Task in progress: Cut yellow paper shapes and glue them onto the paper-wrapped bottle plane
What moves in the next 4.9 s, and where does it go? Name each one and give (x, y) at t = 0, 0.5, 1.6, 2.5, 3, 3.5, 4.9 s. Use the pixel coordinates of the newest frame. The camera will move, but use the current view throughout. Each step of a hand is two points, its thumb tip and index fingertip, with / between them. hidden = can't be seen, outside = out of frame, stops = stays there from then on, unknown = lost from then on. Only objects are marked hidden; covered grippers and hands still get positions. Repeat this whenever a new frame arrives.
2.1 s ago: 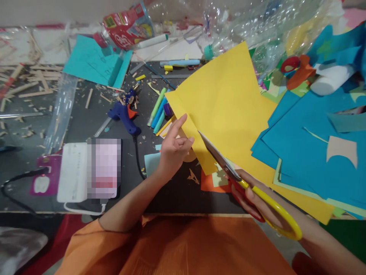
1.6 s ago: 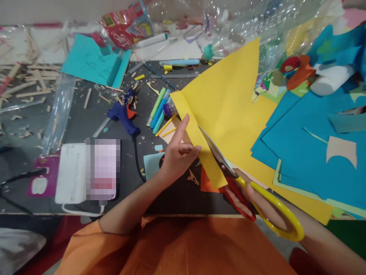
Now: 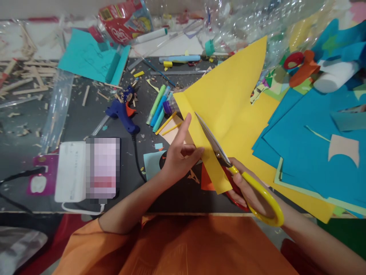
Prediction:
scissors with red and yellow handles: (231, 168) (231, 171) (228, 164) (226, 158) (233, 159) (267, 160) (276, 146)
large yellow paper sheet: (224, 99) hidden (227, 105) (241, 135) stops
yellow paper strip: hidden hidden hidden (205, 153) (202, 148) (191, 142) (203, 128)
right hand: (231, 172)/(217, 171) (231, 174)/(219, 177) (225, 164)/(210, 166) (224, 160)/(209, 161) (228, 161)/(219, 162) (260, 168)/(261, 157) (200, 140)/(212, 146)

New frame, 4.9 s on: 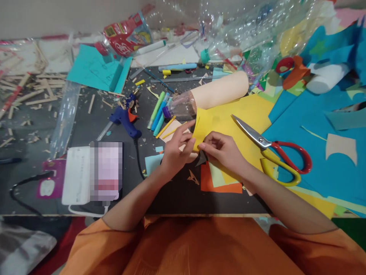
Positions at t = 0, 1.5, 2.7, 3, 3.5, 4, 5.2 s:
left hand: (195, 140)/(196, 126) (189, 132)/(185, 128) (183, 129)/(177, 125) (184, 129)/(178, 125) (183, 129)/(178, 125) (184, 129)/(177, 123) (181, 127)/(176, 126)
right hand: (197, 143)/(210, 149) (211, 131)/(216, 136) (214, 131)/(217, 134) (214, 130)/(217, 133) (215, 129)/(217, 133) (216, 128)/(217, 134) (218, 125)/(221, 132)

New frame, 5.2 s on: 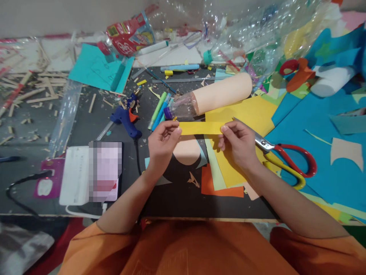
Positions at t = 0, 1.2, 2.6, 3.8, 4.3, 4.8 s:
yellow paper strip: (200, 128) (203, 131) (201, 151) (202, 141) (201, 143) (198, 151)
left hand: (183, 128)/(177, 126) (181, 132)/(183, 121) (200, 143)/(201, 144) (201, 145)/(204, 139) (202, 146)/(204, 143) (205, 150)/(201, 154)
right hand: (220, 126)/(223, 133) (226, 128)/(226, 136) (200, 153)/(201, 138) (206, 146)/(211, 146) (205, 146)/(206, 145) (205, 150)/(206, 157)

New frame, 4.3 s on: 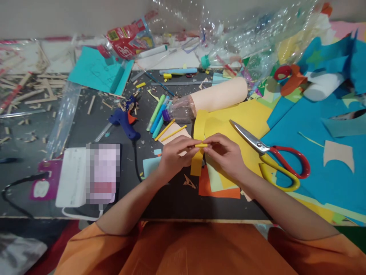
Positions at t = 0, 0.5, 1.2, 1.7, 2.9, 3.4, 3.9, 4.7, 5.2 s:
yellow paper strip: (199, 145) (195, 153) (197, 163) (199, 153) (202, 148) (202, 151) (205, 149) (195, 142) (195, 139)
left hand: (200, 148)/(202, 145) (202, 152)/(199, 156) (199, 145)/(189, 149) (193, 143)/(190, 140) (203, 155)/(209, 140) (203, 155)/(209, 144) (201, 153)/(208, 145) (188, 146)/(195, 130) (189, 144)/(196, 132)
right hand: (203, 148)/(203, 147) (202, 152)/(204, 159) (197, 160)/(203, 164) (200, 152)/(210, 157) (200, 151)/(205, 148) (201, 149)/(206, 150) (201, 147)/(209, 147) (269, 163)/(264, 145) (268, 161)/(251, 150)

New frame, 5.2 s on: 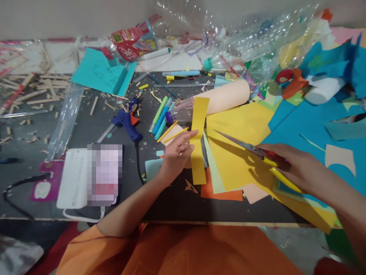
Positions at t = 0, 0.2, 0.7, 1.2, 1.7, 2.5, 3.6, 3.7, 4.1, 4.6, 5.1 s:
scissors with red and yellow handles: (264, 156) (263, 155) (254, 153) (246, 152) (247, 153) (248, 153) (271, 145) stops
yellow paper strip: (198, 141) (197, 141) (199, 142) (201, 145) (202, 142) (202, 144) (203, 156) (203, 160) (203, 160) (192, 191) (193, 191)
left hand: (192, 146)/(198, 134) (192, 145)/(199, 134) (199, 148)/(202, 134) (202, 152)/(204, 133) (202, 154)/(206, 135) (202, 154)/(206, 135) (200, 155)/(212, 148) (200, 156)/(213, 151) (200, 155)/(215, 151) (195, 148)/(203, 144) (200, 177)/(196, 170)
right hand: (270, 163)/(253, 152) (259, 160)/(252, 153) (246, 163)/(245, 150) (237, 165)/(234, 149) (238, 165)/(233, 149) (241, 165)/(236, 153) (239, 151)/(235, 149) (217, 152)/(217, 152) (209, 149)/(216, 156) (218, 145)/(210, 136) (217, 143)/(208, 136)

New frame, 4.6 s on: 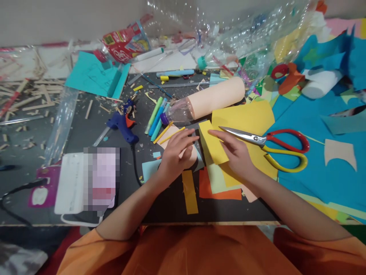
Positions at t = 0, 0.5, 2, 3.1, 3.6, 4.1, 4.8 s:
yellow paper strip: (190, 192) (191, 192) (206, 161) (198, 149) (179, 148) (183, 152) (199, 153)
short yellow paper strip: (213, 142) (212, 141) (209, 140) (209, 157) (199, 159) (205, 141) (209, 140)
left hand: (192, 148)/(199, 144) (198, 178)/(193, 170) (200, 155)/(200, 160) (195, 147)/(194, 151) (172, 139)/(171, 147) (177, 143)/(171, 151) (200, 147)/(188, 156)
right hand: (215, 144)/(206, 136) (213, 142)/(204, 135) (212, 142)/(207, 140) (207, 154)/(196, 152) (198, 162)/(206, 161) (212, 146)/(201, 148) (203, 160)/(210, 168)

